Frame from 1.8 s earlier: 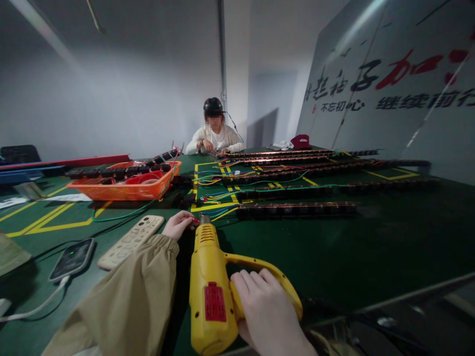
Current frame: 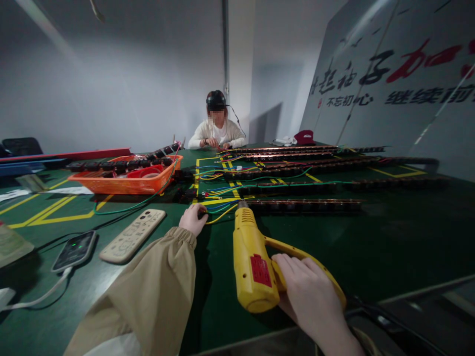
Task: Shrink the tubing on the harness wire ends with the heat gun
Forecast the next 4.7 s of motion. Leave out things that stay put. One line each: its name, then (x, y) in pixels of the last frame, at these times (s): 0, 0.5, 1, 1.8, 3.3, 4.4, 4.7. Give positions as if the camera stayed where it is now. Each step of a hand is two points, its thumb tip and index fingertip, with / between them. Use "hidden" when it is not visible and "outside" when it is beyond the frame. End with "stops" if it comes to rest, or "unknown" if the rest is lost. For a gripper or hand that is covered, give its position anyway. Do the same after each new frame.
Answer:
yellow heat gun: (254, 261) (253, 262) (253, 261) (254, 262) (223, 269) (250, 258) (239, 264)
left hand: (206, 215)/(206, 211) (205, 215)/(203, 206) (205, 214)/(206, 209) (207, 206)/(200, 208) (202, 205)/(200, 207) stops
right hand: (285, 282)/(273, 263) (286, 284)/(272, 261) (285, 285)/(272, 264) (286, 284)/(272, 260) (252, 284)/(241, 268) (281, 280)/(268, 260) (273, 286)/(258, 267)

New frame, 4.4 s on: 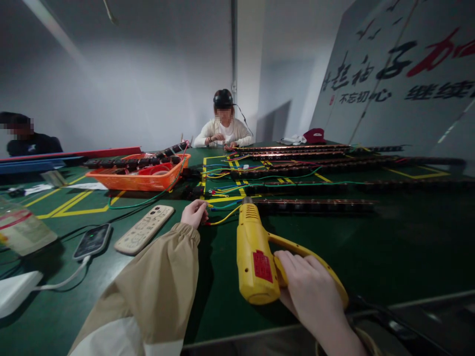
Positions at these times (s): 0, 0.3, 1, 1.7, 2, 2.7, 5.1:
yellow heat gun: (256, 256) (245, 262) (223, 266) (232, 268) (247, 264) (252, 263) hidden
right hand: (287, 279)/(275, 259) (279, 284)/(265, 265) (255, 286)/(244, 271) (265, 286)/(251, 270) (281, 285)/(265, 265) (275, 304)/(266, 259) unknown

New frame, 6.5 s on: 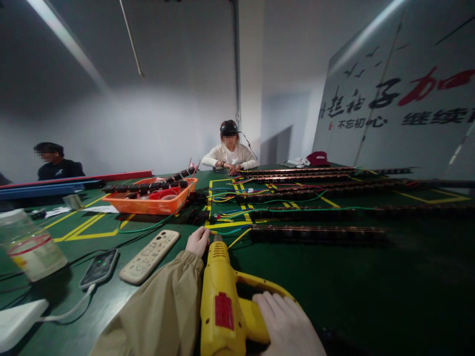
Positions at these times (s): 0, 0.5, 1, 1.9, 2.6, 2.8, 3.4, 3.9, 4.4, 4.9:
yellow heat gun: (222, 299) (219, 300) (242, 300) (242, 298) (221, 300) (226, 306) (241, 301) (254, 297) (250, 293) (244, 298)
right hand: (234, 352)/(253, 304) (236, 348)/(251, 304) (257, 354)/(273, 302) (259, 350)/(272, 301) (245, 343)/(251, 302) (257, 343)/(255, 303) unknown

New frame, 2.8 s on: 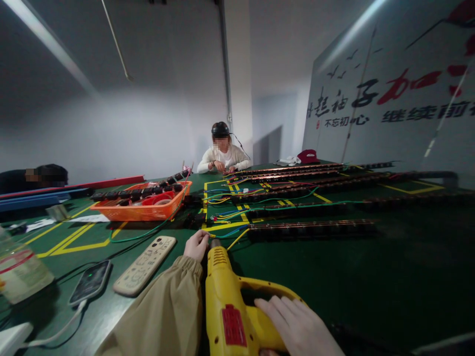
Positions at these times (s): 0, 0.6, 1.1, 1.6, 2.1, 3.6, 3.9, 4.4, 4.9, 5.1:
yellow heat gun: (228, 310) (243, 303) (256, 298) (251, 294) (247, 299) (235, 283) (254, 279) (269, 277) (258, 279) (254, 280)
left hand: (209, 235)/(210, 238) (211, 234)/(212, 242) (213, 240)/(214, 236) (212, 237)/(214, 238) (210, 228)/(212, 228) stops

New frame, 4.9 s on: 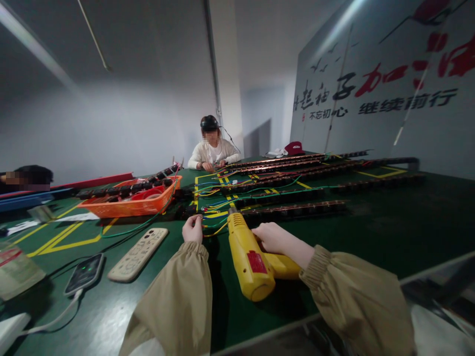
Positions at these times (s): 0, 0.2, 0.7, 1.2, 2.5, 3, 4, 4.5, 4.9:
yellow heat gun: (246, 258) (242, 259) (226, 262) (214, 265) (251, 257) (252, 257) (240, 261) (223, 262) (217, 264)

